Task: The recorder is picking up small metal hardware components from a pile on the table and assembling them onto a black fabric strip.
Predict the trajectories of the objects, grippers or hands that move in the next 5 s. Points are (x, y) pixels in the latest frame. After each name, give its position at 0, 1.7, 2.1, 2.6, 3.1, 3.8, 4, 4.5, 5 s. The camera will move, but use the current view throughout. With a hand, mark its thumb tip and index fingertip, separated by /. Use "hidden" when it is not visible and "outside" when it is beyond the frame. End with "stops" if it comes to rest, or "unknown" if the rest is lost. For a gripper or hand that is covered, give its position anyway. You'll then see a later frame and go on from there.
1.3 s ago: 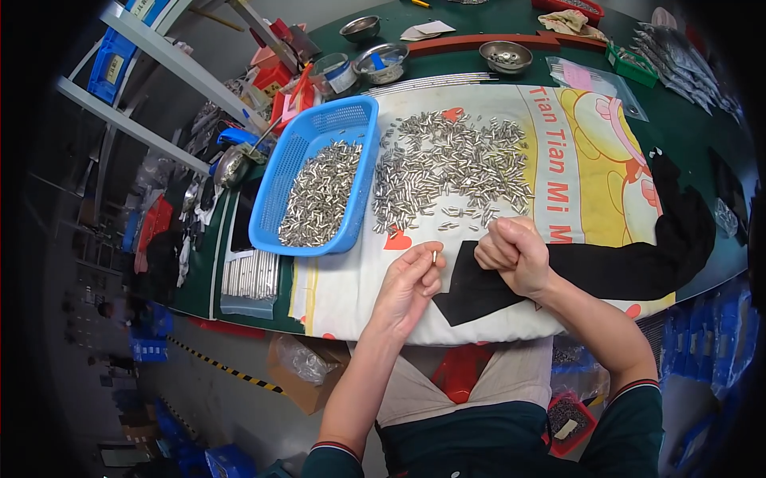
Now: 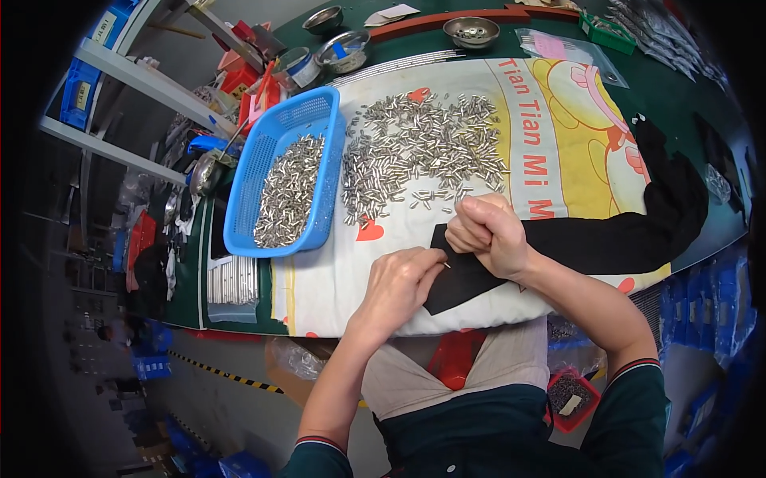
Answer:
small silver metal tube: (446, 265) (450, 261) (451, 263) (448, 261) (445, 260) (409, 243) (409, 241) hidden hidden
left hand: (441, 266)/(432, 264) (438, 266)/(437, 261) (438, 267)/(436, 264) (439, 264)/(432, 264) (437, 266)/(433, 263) (397, 246)/(405, 241) (398, 243)/(407, 232) (393, 211)/(401, 229) (418, 204)/(409, 203)

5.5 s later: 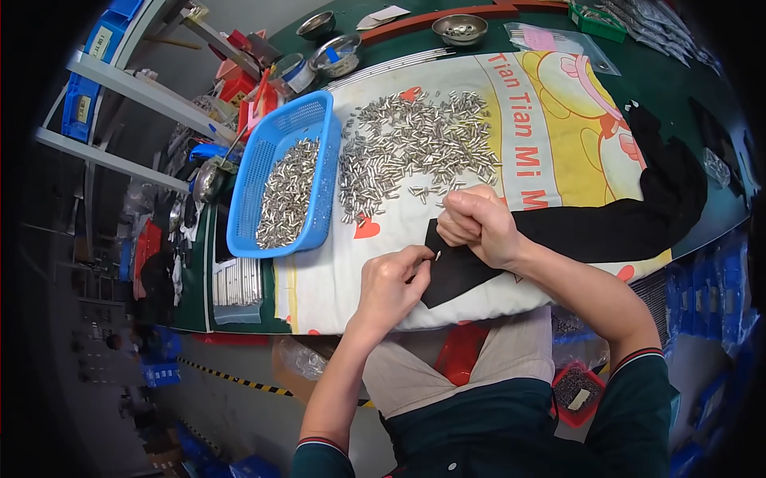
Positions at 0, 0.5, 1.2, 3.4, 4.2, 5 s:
small silver metal tube: hidden hidden hidden (396, 189) (441, 250) (443, 254)
left hand: (425, 265)/(424, 259) (433, 259)/(431, 256) (435, 260)/(433, 257) (388, 204)/(388, 203) (431, 257)/(427, 255) (431, 258)/(428, 256)
right hand: (448, 194)/(479, 228) (454, 201)/(482, 237) (456, 208)/(483, 244) unknown

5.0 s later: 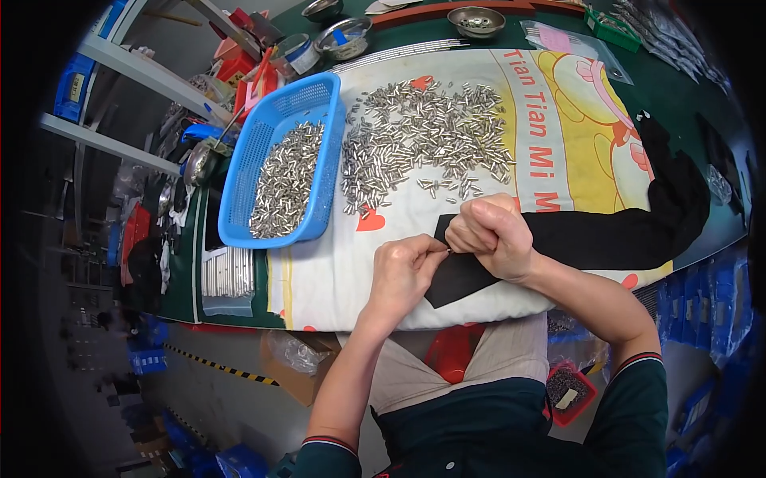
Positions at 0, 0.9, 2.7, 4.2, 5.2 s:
small silver metal tube: hidden hidden hidden (445, 254) (421, 230)
left hand: (437, 256)/(434, 253) (439, 253)/(434, 249) (418, 195)/(411, 195) (437, 256)/(434, 255) (408, 233)/(419, 223)

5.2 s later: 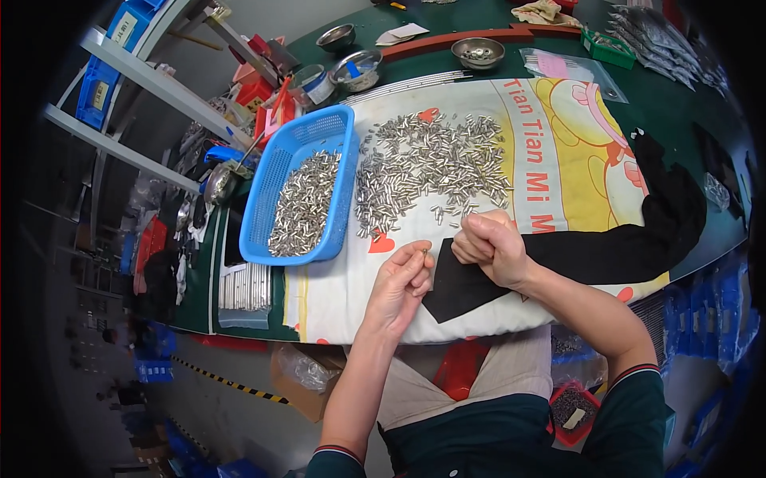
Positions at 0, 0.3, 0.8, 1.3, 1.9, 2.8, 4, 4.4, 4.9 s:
small silver metal tube: hidden hidden (440, 218) (449, 259) (453, 269) hidden (418, 248) hidden hidden
left hand: (415, 254)/(425, 245) (415, 253)/(429, 244) (432, 223)/(425, 226) (440, 260)/(436, 258) (442, 272)/(440, 268) (442, 274)/(441, 270) (405, 251)/(414, 245) (373, 241)/(393, 249) (332, 187)/(325, 171)
right hand: (468, 217)/(490, 251) (468, 216)/(491, 249) (471, 212)/(493, 247) (469, 213)/(492, 248) (467, 223)/(487, 257) (463, 237)/(483, 267) (471, 210)/(493, 244) unknown

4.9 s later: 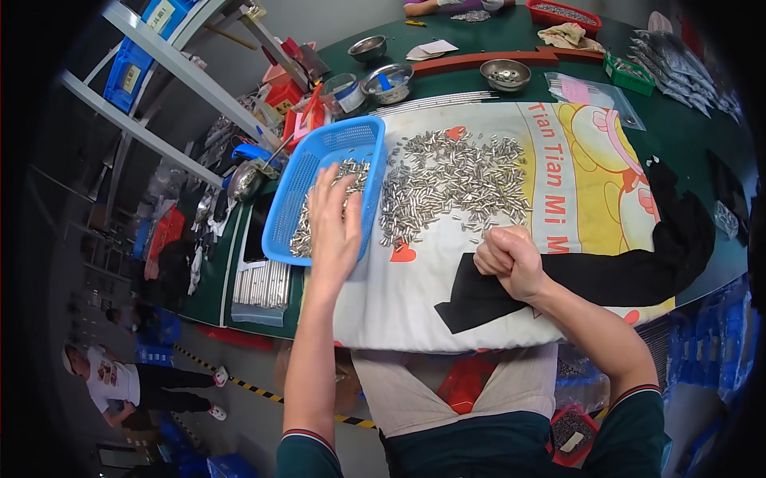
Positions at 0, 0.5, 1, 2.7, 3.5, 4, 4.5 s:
small silver metal tube: hidden hidden hidden hidden (432, 251) (472, 288) (468, 289)
left hand: (359, 197)/(351, 180) (452, 220)/(422, 182) (460, 224)/(427, 185) (444, 240)/(443, 244) (427, 259)/(428, 248) (464, 296)/(464, 288) (458, 295)/(457, 290)
right hand: (490, 230)/(510, 263) (495, 229)/(514, 264) (512, 221)/(525, 252) (508, 212)/(521, 245) (492, 226)/(512, 259) unknown

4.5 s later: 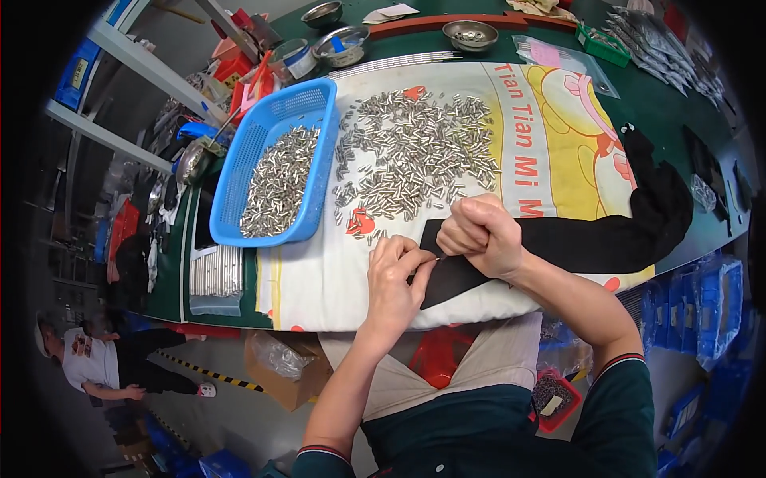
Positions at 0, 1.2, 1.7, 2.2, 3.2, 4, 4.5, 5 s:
small silver metal tube: (437, 258) (438, 262) (434, 256) (411, 254) hidden hidden hidden hidden
left hand: (426, 265)/(425, 259) (428, 266)/(427, 264) (427, 261)/(424, 259) (396, 250)/(408, 248) (415, 242)/(411, 236) (425, 258)/(422, 255) stops

